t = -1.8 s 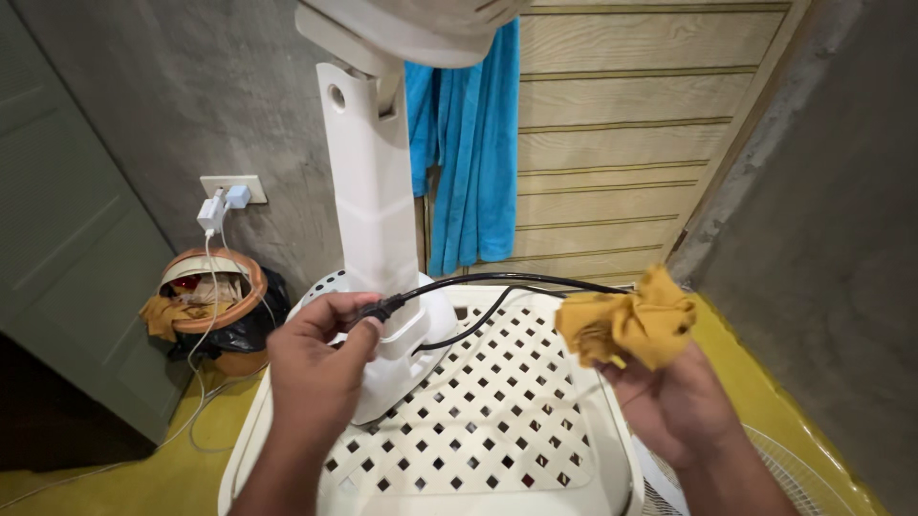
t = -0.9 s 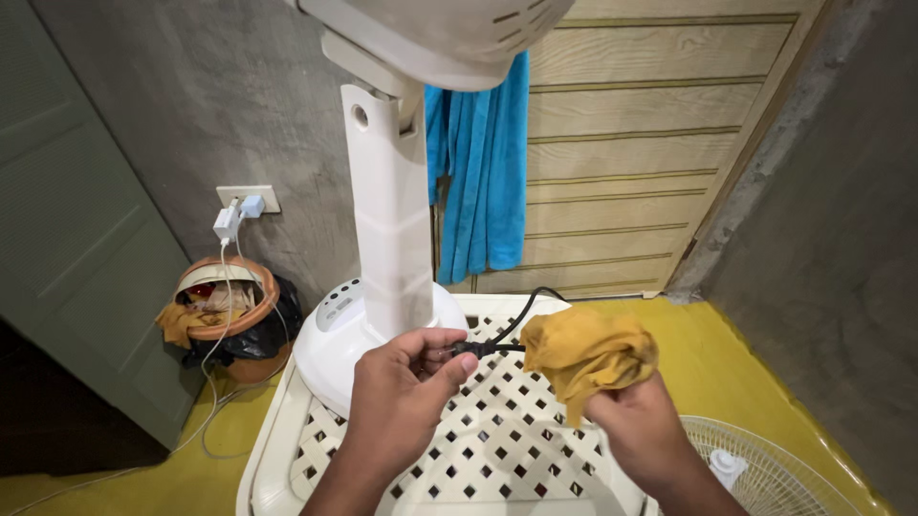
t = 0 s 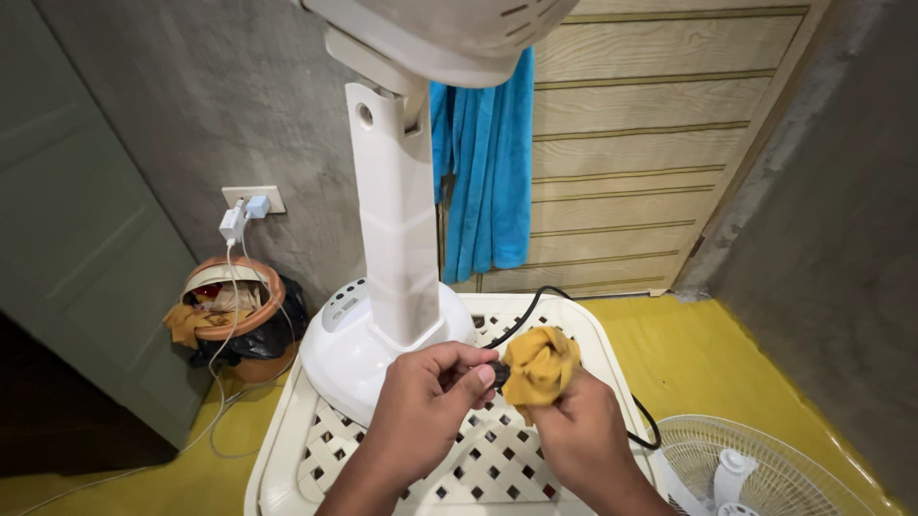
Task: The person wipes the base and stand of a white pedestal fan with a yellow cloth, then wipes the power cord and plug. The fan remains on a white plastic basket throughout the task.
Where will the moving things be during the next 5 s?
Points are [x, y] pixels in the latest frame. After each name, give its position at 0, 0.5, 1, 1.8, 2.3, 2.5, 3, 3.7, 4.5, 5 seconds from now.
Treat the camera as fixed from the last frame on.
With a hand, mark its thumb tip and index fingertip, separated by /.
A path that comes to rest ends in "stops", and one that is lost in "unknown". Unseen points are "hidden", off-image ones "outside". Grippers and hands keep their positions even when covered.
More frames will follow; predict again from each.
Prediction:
yellow cloth: [539, 367] [577, 352] [518, 411] [491, 417] [492, 418] [489, 423] [470, 424] [505, 415] [480, 411] [499, 410]
black power cord with plug: [499, 374] [518, 393] [501, 360] [526, 347] [516, 371] [518, 375] [549, 362] [537, 372] [514, 359] [519, 359]
left hand: [488, 370]/[497, 364] [499, 394]/[508, 383] [483, 356]/[491, 346] [474, 355]/[477, 367] [486, 371]/[491, 373] [482, 368]/[477, 380] [449, 369]/[464, 379] [505, 388]/[513, 383] [454, 347]/[452, 345] [501, 366]/[494, 334]
right hand: [526, 389]/[528, 392] [577, 366]/[564, 369] [553, 385]/[537, 356] [558, 371]/[549, 361] [545, 387]/[537, 379] [542, 388]/[542, 378] [573, 378]/[567, 372] [564, 375]/[542, 392] [541, 375]/[526, 383] [535, 382]/[519, 381]

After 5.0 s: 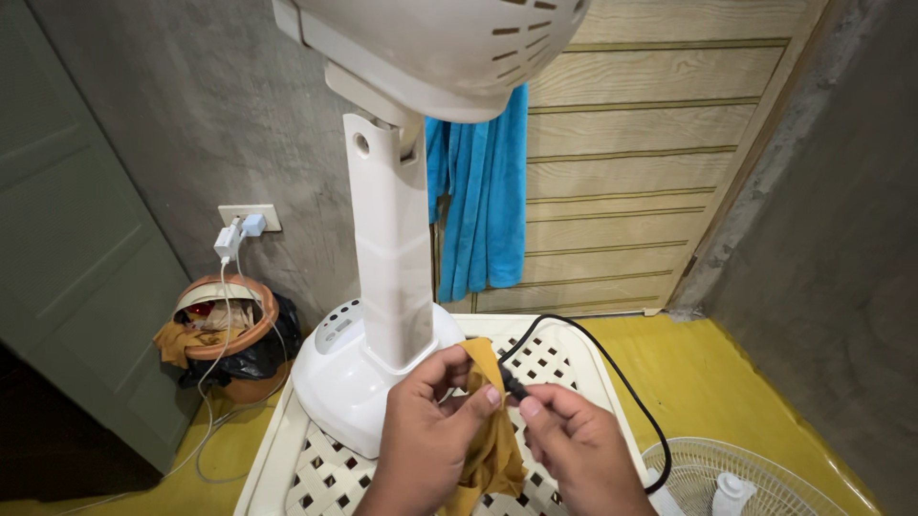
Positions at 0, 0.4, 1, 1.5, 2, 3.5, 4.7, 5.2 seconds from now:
yellow cloth: [491, 437] [487, 446] [497, 445] [503, 441] [513, 431] [465, 433] [489, 448] [492, 453]
black power cord with plug: [512, 384] [506, 403] [518, 398] [522, 398] [527, 393] [497, 408] [512, 416] [515, 426]
left hand: [493, 392]/[487, 359] [490, 393]/[489, 375] [506, 400]/[499, 388] [505, 402]/[506, 378] [507, 398]/[502, 366] [422, 350]/[459, 356] [483, 409]/[488, 390] [495, 434]/[487, 406]
right hand: [528, 407]/[512, 406] [528, 410]/[512, 417] [534, 409]/[522, 419] [536, 401]/[524, 410] [541, 398]/[534, 405] [529, 413]/[516, 429] [522, 424]/[523, 428] [511, 435]/[521, 419]

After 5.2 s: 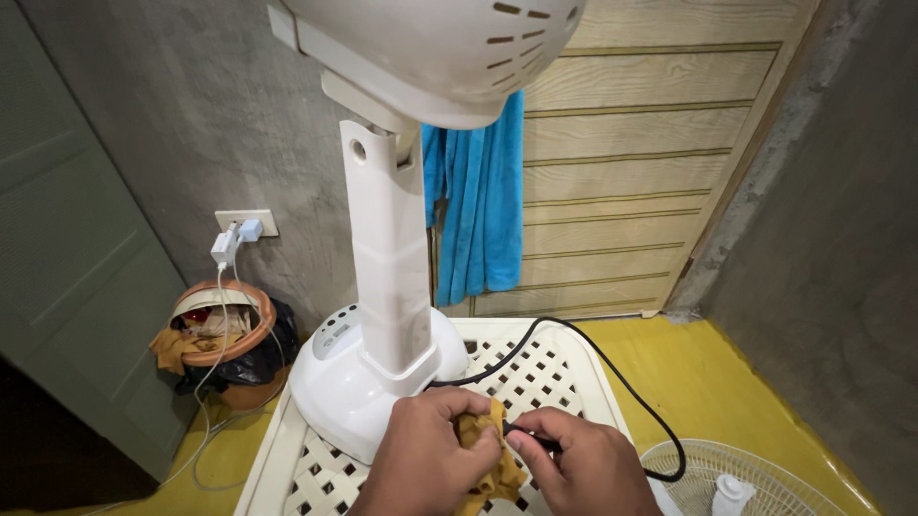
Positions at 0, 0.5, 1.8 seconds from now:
black power cord with plug: [514, 429] [516, 424] [517, 410]
left hand: [493, 436]/[486, 409] [501, 418]/[493, 404] [493, 387]/[499, 396]
right hand: [510, 437]/[519, 421] [516, 435]/[524, 416] [522, 420]/[528, 411]

